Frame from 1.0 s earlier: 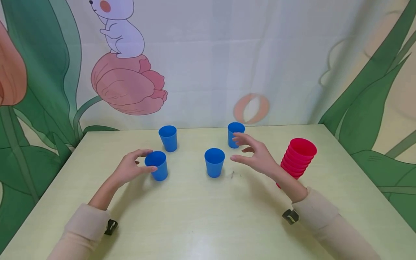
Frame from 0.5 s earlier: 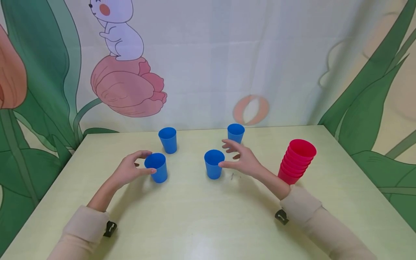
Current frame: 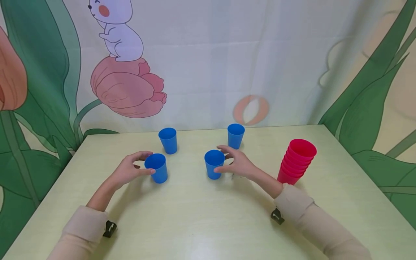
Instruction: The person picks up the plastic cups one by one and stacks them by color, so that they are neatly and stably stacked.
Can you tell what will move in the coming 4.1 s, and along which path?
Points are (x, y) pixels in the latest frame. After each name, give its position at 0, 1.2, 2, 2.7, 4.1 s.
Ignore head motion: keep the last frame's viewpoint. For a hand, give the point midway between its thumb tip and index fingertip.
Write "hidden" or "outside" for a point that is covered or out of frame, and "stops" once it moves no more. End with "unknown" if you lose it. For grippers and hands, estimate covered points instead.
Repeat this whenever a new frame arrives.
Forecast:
blue plastic cup: (214, 164) (211, 159) (199, 152) (187, 146) (161, 144)
right hand: (215, 155) (212, 152) (201, 145) (190, 140) (167, 138)

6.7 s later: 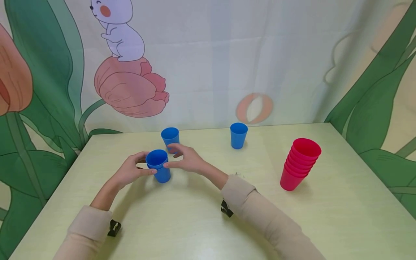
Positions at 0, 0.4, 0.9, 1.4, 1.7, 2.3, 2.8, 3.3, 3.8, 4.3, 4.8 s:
right hand: (170, 153) (180, 149) (193, 146) (204, 144) (210, 142) (229, 132) (238, 127) stops

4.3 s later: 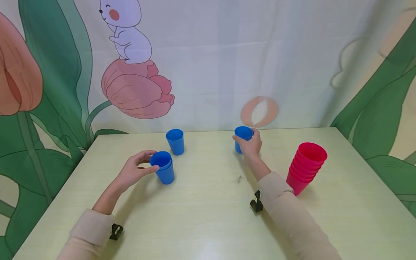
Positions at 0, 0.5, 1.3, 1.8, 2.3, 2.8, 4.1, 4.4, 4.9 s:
blue plastic cup: (242, 139) (240, 138) (235, 138) (231, 139) (224, 142) (212, 143) (175, 139) (170, 140) (166, 144)
right hand: (241, 131) (239, 131) (233, 131) (230, 132) (222, 134) (211, 135) (177, 132) (172, 133) (169, 135)

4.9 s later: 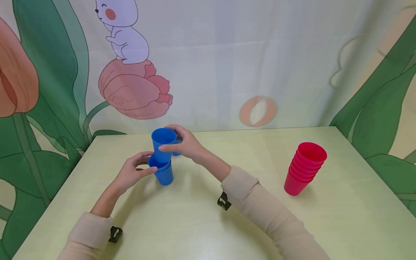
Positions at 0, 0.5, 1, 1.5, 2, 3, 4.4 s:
blue plastic cup: (164, 144) (161, 148) (159, 152) (159, 155) stops
blue plastic cup: (177, 147) (177, 147) (177, 147) (177, 147) (177, 147) (177, 147) (174, 139)
right hand: (167, 136) (163, 141) (162, 147) (163, 151) (165, 153) (177, 140) (178, 134)

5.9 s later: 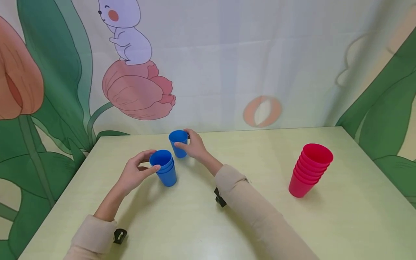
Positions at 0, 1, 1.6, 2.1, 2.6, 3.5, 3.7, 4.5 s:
blue plastic cup: (179, 144) (187, 143) (188, 143) (185, 140) (177, 137) (163, 143) (162, 146) (160, 153)
right hand: (183, 135) (190, 134) (192, 133) (190, 131) (183, 127) (171, 133) (169, 136) (166, 147)

